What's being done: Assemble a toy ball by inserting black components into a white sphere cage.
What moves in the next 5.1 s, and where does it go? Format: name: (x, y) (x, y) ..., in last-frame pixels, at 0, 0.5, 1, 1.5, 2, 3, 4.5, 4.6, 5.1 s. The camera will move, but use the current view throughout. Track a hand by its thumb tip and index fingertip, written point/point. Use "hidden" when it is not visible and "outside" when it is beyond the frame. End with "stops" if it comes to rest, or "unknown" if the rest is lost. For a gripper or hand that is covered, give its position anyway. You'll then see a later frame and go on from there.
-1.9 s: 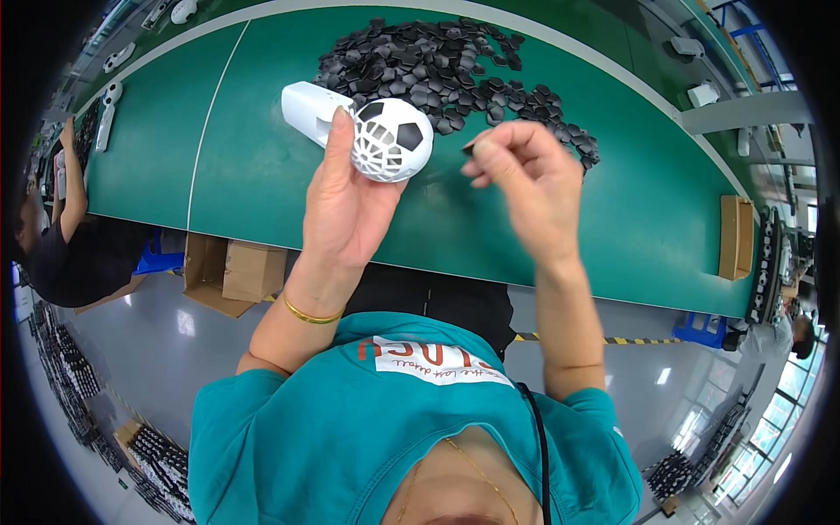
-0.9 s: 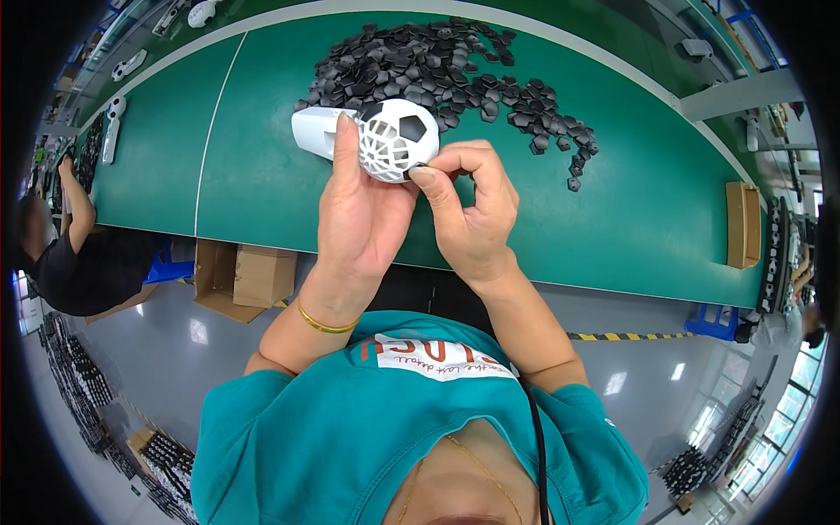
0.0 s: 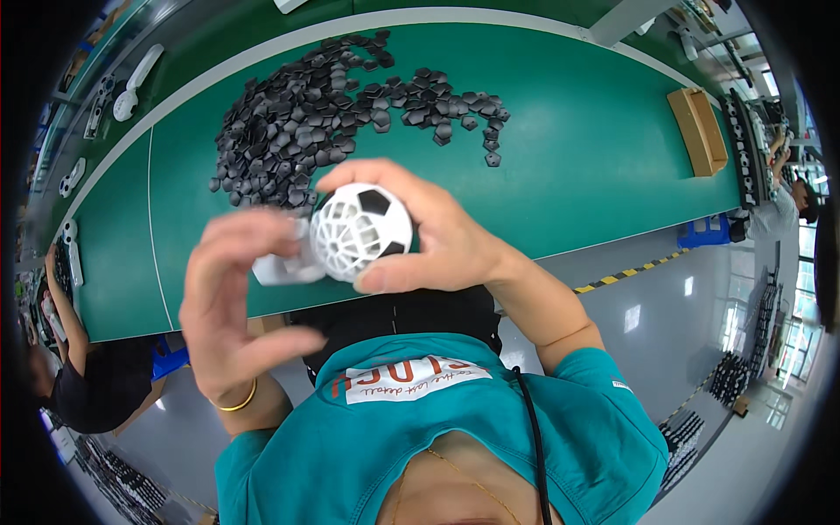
white soccer-ball handheld fan: (341, 239) (372, 237) (340, 224) (323, 221) (332, 220) (343, 206) (357, 218) stops
black pentagon piece: hidden hidden (498, 152) (494, 160) (497, 144) (345, 179) (393, 206) (389, 204) (382, 191)
left hand: (323, 333)/(281, 214) (382, 271)/(366, 168) (357, 223)/(334, 169) (343, 219)/(324, 171) (344, 205)/(333, 169) (370, 203)/(308, 150) (397, 227)/(333, 141) (395, 226)/(333, 140) (391, 217)/(331, 138)
right hand: (357, 289)/(329, 178) (449, 199)/(442, 157) (499, 159)/(501, 145) (498, 167)/(500, 152) (500, 153)/(499, 142) (351, 180)/(361, 168) (406, 208)/(411, 197) (404, 205)/(408, 192) (390, 185)/(396, 172)

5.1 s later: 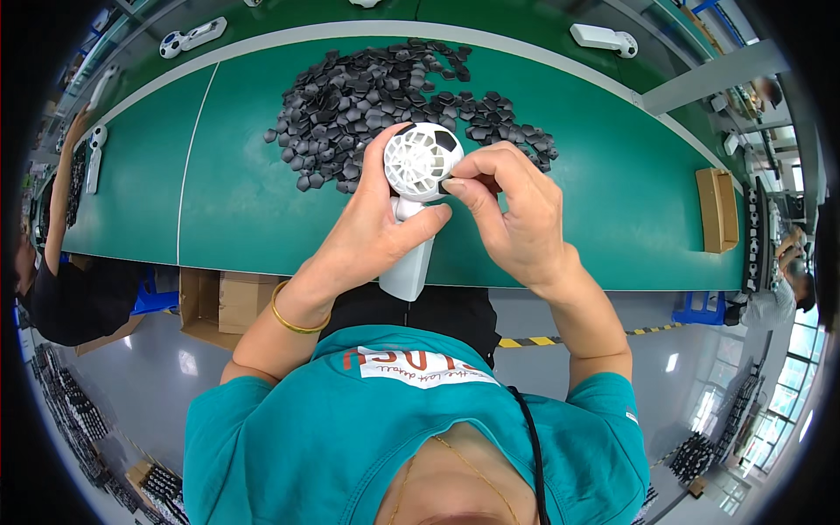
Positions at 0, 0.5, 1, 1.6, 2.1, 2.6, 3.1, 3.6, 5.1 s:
white soccer-ball handheld fan: (416, 199) (410, 196) (395, 117) outside outside outside hidden hidden hidden
white soccer-ball handheld fan: hidden outside outside outside outside (343, 69) (347, 126) (379, 137) (373, 149)
black pentagon piece: hidden hidden hidden hidden hidden hidden (514, 134) (406, 189) (397, 184)
left hand: (444, 211)/(406, 126) (438, 204)/(402, 130) (415, 124)/(388, 45) outside outside (283, 64)/(338, 58) (334, 124)/(374, 105) (390, 151)/(393, 123) (382, 153)/(378, 129)
right hand: (453, 182)/(464, 171) (439, 172)/(453, 145) (433, 105)/(439, 55) (569, 150)/(566, 140) (568, 153)/(567, 144) (521, 156)/(524, 144) (514, 146)/(515, 139) (409, 196)/(414, 181) (534, 162)/(535, 147)

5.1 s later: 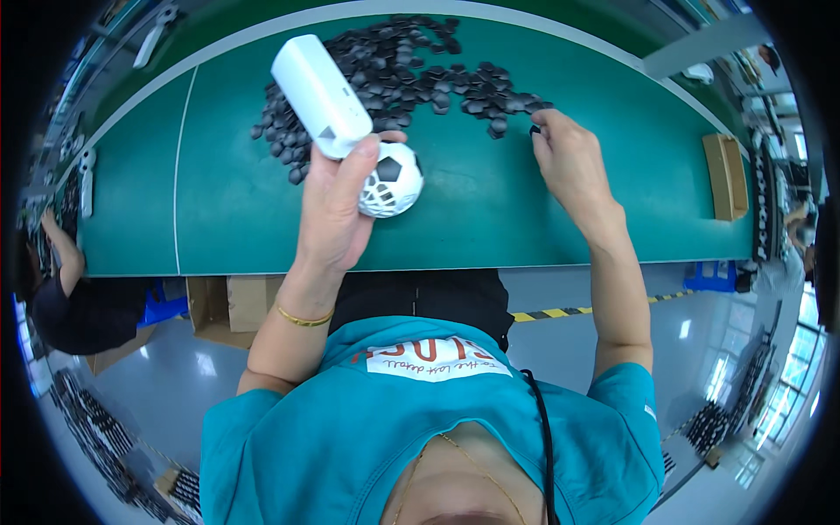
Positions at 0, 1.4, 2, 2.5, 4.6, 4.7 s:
white soccer-ball handheld fan: (354, 138) (338, 140) (342, 136) (344, 142) (343, 213) (341, 211)
black pentagon piece: (388, 169) (354, 156) (357, 143) (347, 122) hidden hidden
black pentagon piece: (535, 130) (381, 189) (386, 177) (386, 142) hidden hidden
black pentagon piece: hidden (548, 129) (550, 125) (392, 183) (360, 158) (356, 156)
left hand: (367, 139)/(363, 114) (326, 134)/(365, 127) (321, 130)/(357, 123) (308, 123)/(358, 112) (374, 221)/(350, 143) (374, 219)/(348, 143)
right hand: (533, 133)/(533, 118) (551, 124)/(552, 112) (560, 117)/(559, 109) (399, 186)/(406, 172) (450, 109)/(450, 91) (450, 108)/(450, 91)

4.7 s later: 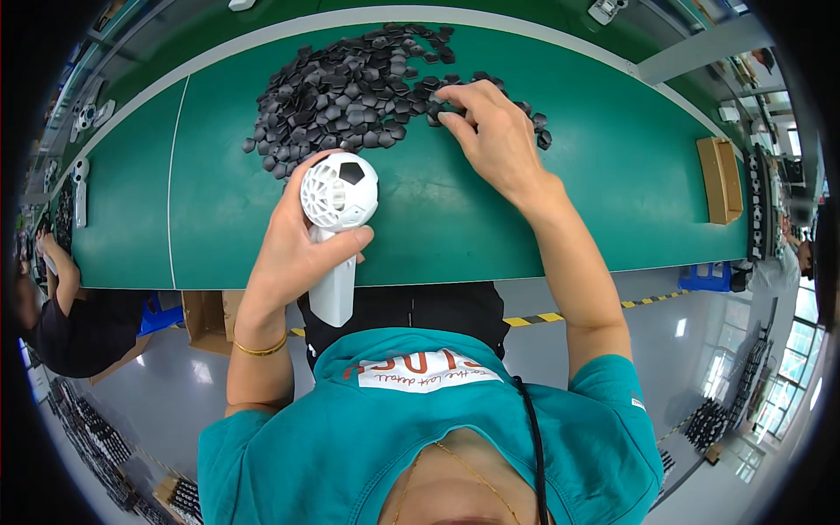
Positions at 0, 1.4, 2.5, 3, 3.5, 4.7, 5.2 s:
white soccer-ball handheld fan: (336, 227) (362, 202) (391, 191) (383, 156) outside outside outside
white soccer-ball handheld fan: hidden (126, 81) (126, 81) (126, 81) (126, 81) (134, 58) (193, 96)
black pentagon piece: (350, 172) (334, 133) (362, 124) hidden hidden hidden hidden
black pentagon piece: hidden (463, 129) (381, 159) (413, 103) hidden hidden hidden
left hand: (369, 237)/(342, 159) (373, 192)/(356, 153) (350, 160)/(359, 135) (384, 88)/(376, 62) outside (173, 48)/(170, 45) (150, 87)/(167, 76)
right hand: (444, 120)/(444, 103) (470, 130)/(470, 119) (387, 155)/(399, 144) (417, 105)/(420, 72) (522, 136)/(517, 125) (527, 132)/(522, 124) (330, 140)/(341, 30)

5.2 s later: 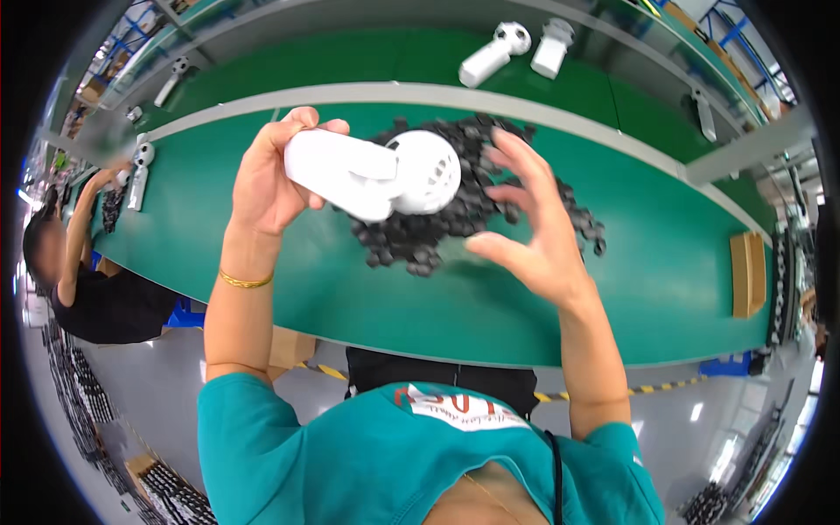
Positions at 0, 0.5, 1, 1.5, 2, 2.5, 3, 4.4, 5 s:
white soccer-ball handheld fan: (378, 173) (487, 295) (488, 281) (466, 271) (469, 280) (478, 283) (485, 278) (463, 269) (461, 276)
black pentagon piece: hidden hidden hidden hidden hidden (488, 295) hidden (462, 285) (459, 269)
left hand: (288, 119)/(313, 116) (403, 171)/(406, 156) (492, 293)/(468, 233) (459, 274)/(449, 221) (450, 262)/(447, 224) (473, 274)/(468, 242) (480, 288)/(467, 253) (454, 259)/(446, 226) (440, 245)/(449, 230)
right hand: (474, 243)/(500, 143) (462, 335)/(481, 255) (482, 313)/(502, 257) (534, 222)/(536, 213) (530, 222)/(536, 217) (494, 289)/(499, 287) (483, 305)/(495, 293) (541, 217)/(538, 212) (501, 282)/(500, 276)

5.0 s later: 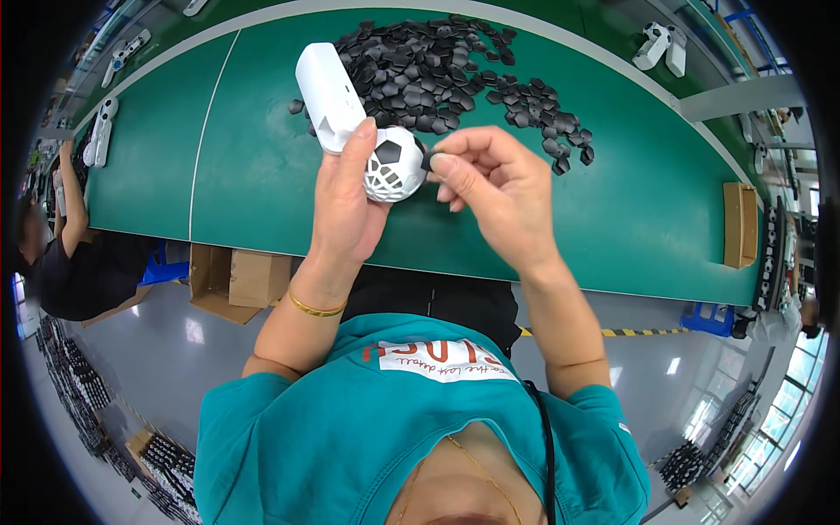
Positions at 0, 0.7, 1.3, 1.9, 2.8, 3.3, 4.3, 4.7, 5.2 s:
white soccer-ball handheld fan: (361, 131) (368, 140) (356, 130) (363, 126) (382, 126) (378, 143) (409, 170) (413, 151) (424, 138)
black pentagon piece: (387, 152) (386, 157) (369, 149) (376, 127) (384, 104) (366, 122) hidden hidden hidden
black pentagon piece: (428, 160) (415, 189) (396, 180) (406, 158) (423, 129) (400, 162) hidden hidden hidden
black pentagon piece: hidden hidden (495, 94) (446, 163) (418, 171) (391, 206) (439, 127) (426, 86) (427, 73)
black pentagon piece: hidden hidden hidden hidden hidden hidden (552, 144) (513, 136) (445, 114)
left hand: (360, 122)/(377, 112) (360, 134)/(379, 112) (341, 123)/(362, 105) (347, 110)/(371, 99) (344, 111)/(403, 98) (326, 130)/(390, 107) (444, 196)/(419, 107) (442, 163)/(403, 87) (456, 163)/(384, 75)
right hand: (434, 161)/(435, 157) (413, 185)/(434, 168) (497, 101)/(502, 89) (445, 167)/(452, 156) (416, 173)/(450, 130) (392, 208)/(410, 98) (557, 144)/(563, 135) (521, 135)/(528, 138) (454, 115)/(463, 119)

